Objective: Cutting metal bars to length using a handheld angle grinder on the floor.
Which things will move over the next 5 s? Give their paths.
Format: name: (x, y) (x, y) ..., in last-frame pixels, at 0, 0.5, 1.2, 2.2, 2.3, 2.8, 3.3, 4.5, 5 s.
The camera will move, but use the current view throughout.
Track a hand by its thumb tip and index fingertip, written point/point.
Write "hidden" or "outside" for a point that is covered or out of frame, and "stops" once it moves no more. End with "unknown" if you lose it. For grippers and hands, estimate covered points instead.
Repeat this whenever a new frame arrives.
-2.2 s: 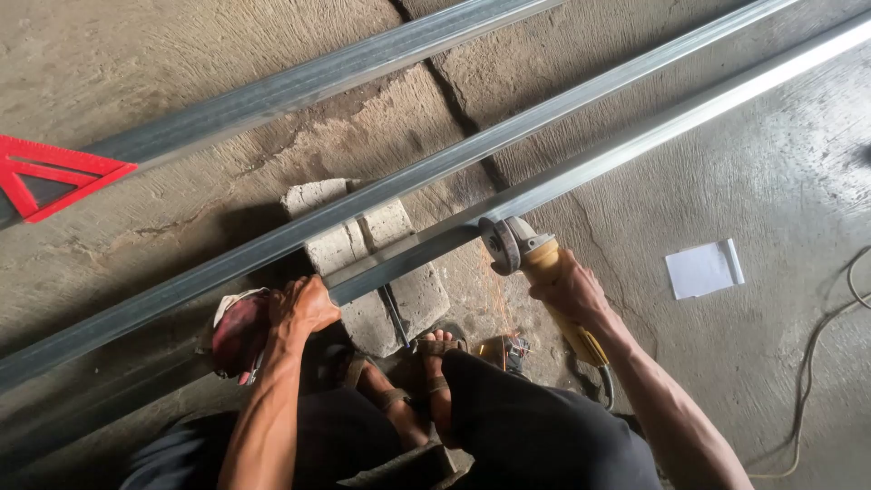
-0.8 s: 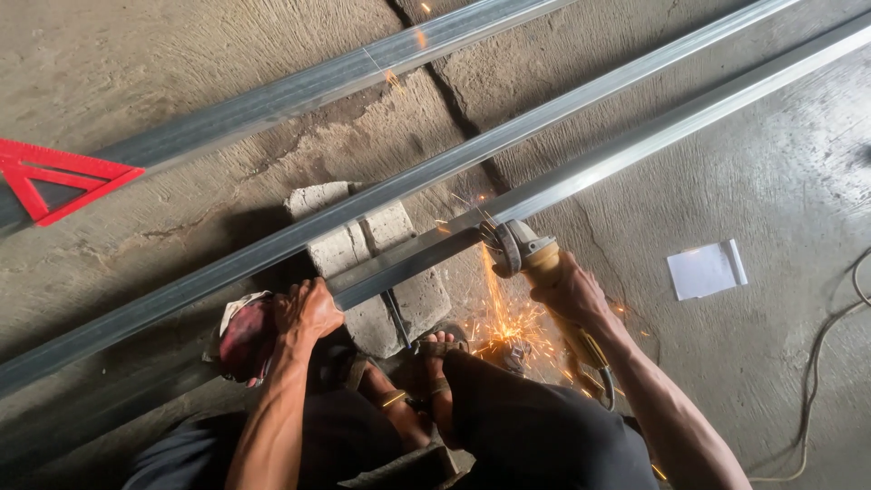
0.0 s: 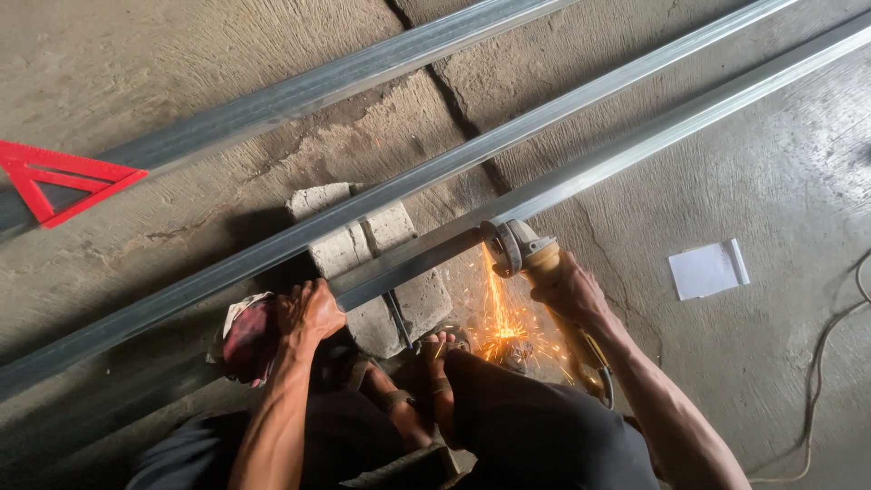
left hand: (331, 309)/(321, 295) (331, 309)/(323, 295) (332, 307)/(322, 294) (335, 307)/(323, 295) (336, 307)/(323, 295) (336, 309)/(324, 298) (332, 322)/(328, 305) (344, 334)/(331, 305) (343, 333)/(331, 302)
right hand: (527, 296)/(550, 265) (528, 295)/(551, 269) (530, 297)/(553, 267) (530, 292)/(553, 265) (530, 292)/(552, 264) (529, 284)/(550, 255) (539, 306)/(559, 278) (536, 311)/(558, 282) (532, 304)/(555, 275)

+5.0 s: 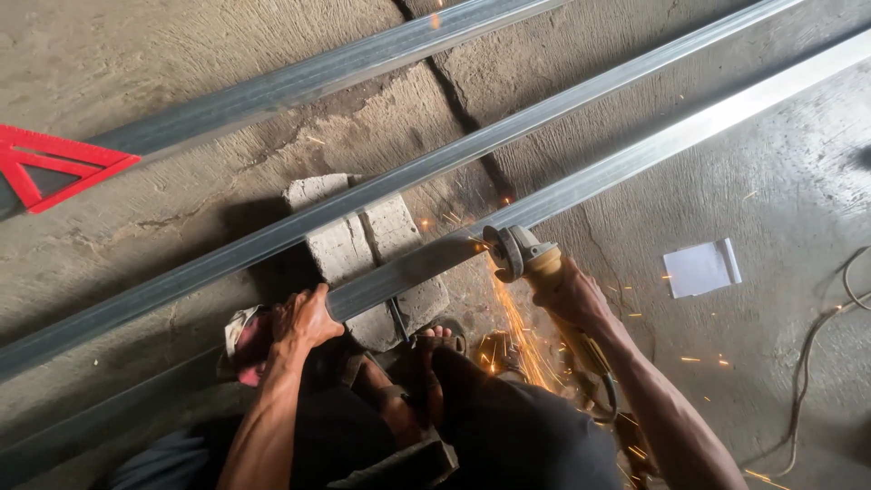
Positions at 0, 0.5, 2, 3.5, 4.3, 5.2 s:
left hand: (338, 326)/(325, 296) (357, 320)/(328, 306) stops

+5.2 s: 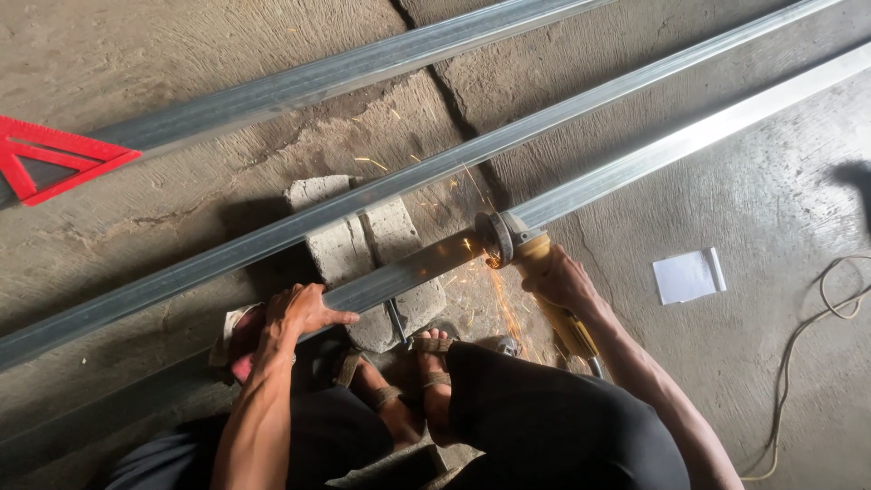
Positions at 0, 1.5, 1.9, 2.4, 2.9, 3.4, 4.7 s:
yellow angle grinder: (539, 265) (539, 262) (539, 260) (538, 259) (579, 283) (583, 285) (542, 276)
long galvanized rectangular metal bar: (431, 261) (433, 261) (433, 259) (435, 258) (435, 259) (429, 232) (436, 244)
left hand: (356, 319)/(326, 309) (357, 319)/(325, 310) (359, 320)/(327, 310) (358, 319)/(329, 309) (349, 330)/(323, 305) (337, 306)/(303, 278) (347, 303)/(310, 298)
right hand: (520, 288)/(543, 263) (517, 285)/(542, 260) (516, 283)/(539, 258) (514, 283)/(538, 258) (546, 296)/(564, 285) (550, 300)/(569, 289) (525, 296)/(546, 271)

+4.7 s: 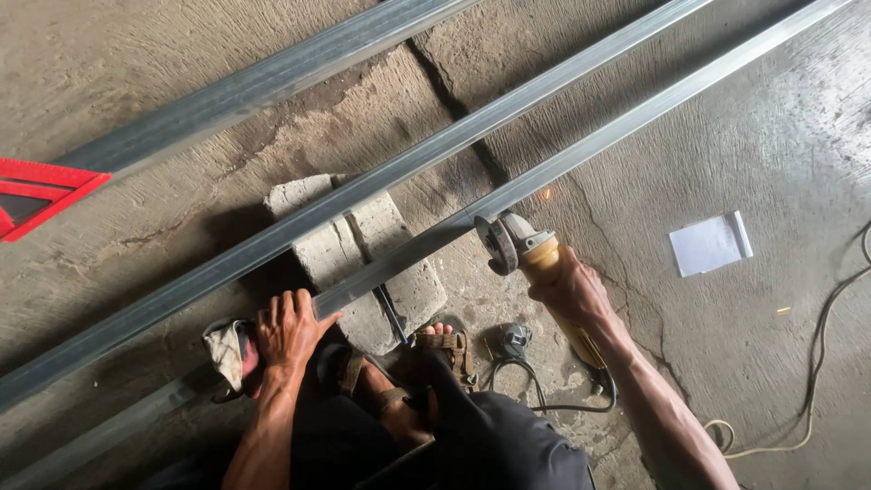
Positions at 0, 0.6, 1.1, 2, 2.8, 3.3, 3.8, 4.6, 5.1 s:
yellow angle grinder: (543, 268) (543, 270) (543, 266) (540, 259) (539, 254) (540, 253) (541, 250) (538, 244) (537, 242)
left hand: (342, 311)/(302, 310) (341, 309)/(302, 310) (340, 309)/(306, 306) (339, 324)/(319, 303) (339, 322)/(327, 305) stops
right hand: (526, 292)/(548, 262) (530, 296)/(549, 269) (526, 290)/(549, 261) (523, 284)/(547, 252) (523, 279)/(547, 248) (523, 281)/(546, 248) (522, 279)/(547, 246) (518, 270)/(542, 242) (516, 269)/(540, 239)

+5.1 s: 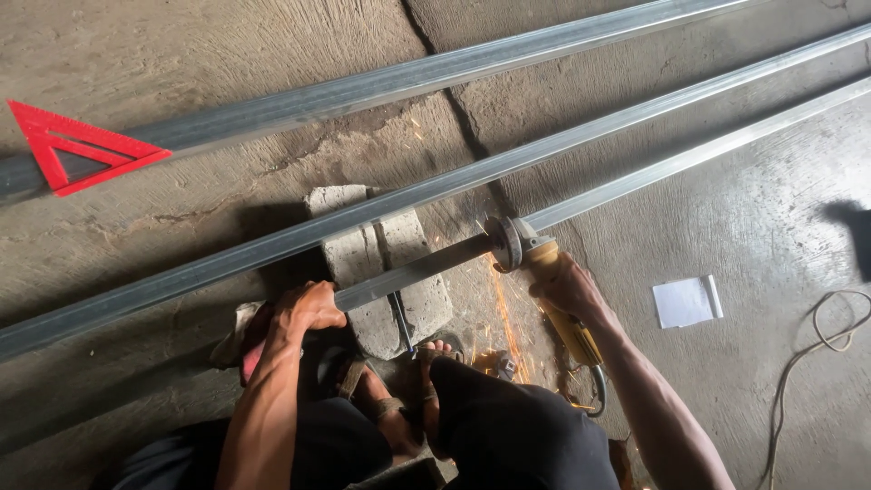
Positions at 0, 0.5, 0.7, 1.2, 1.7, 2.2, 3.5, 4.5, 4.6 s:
yellow angle grinder: (546, 269) (546, 269) (545, 267) (544, 265) (592, 302) (586, 305) (542, 282) (539, 271) (539, 270)
left hand: (346, 322)/(337, 306) (346, 321)/(337, 305) (346, 321)/(337, 306) (346, 325)/(337, 308) (332, 334)/(324, 307) (320, 327)/(313, 303) (329, 310)/(318, 283) stops
right hand: (526, 291)/(548, 269) (525, 291)/(550, 265) (520, 290)/(544, 265) (521, 285)/(544, 266) (574, 312)/(584, 306) (555, 319)/(569, 307) (527, 299)/(547, 278) (522, 289)/(545, 269) (521, 290)/(545, 269)

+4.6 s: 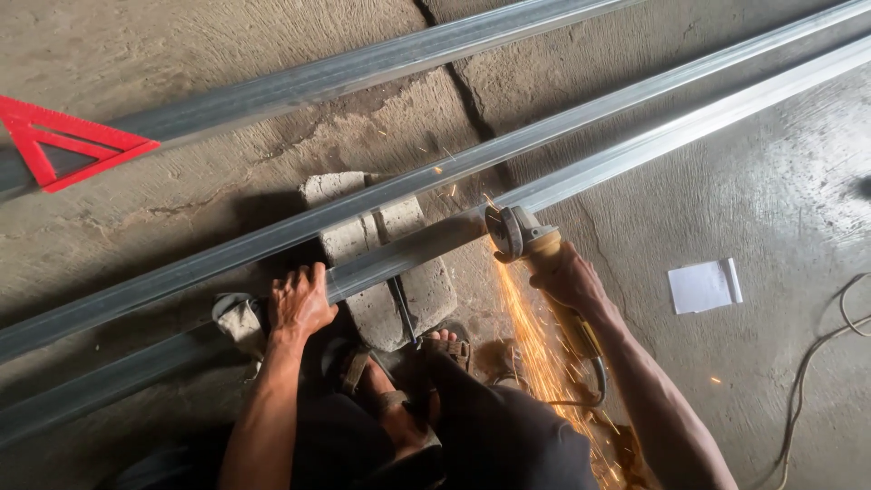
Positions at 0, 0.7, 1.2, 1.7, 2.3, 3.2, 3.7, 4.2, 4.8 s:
right hand: (527, 281)/(553, 258) (527, 282)/(552, 260) (526, 279)/(549, 254) (523, 276)/(549, 251) (524, 274)/(548, 249) (524, 270)/(547, 246) (522, 269)/(548, 243) (519, 269)/(544, 243) (519, 268)/(537, 250)

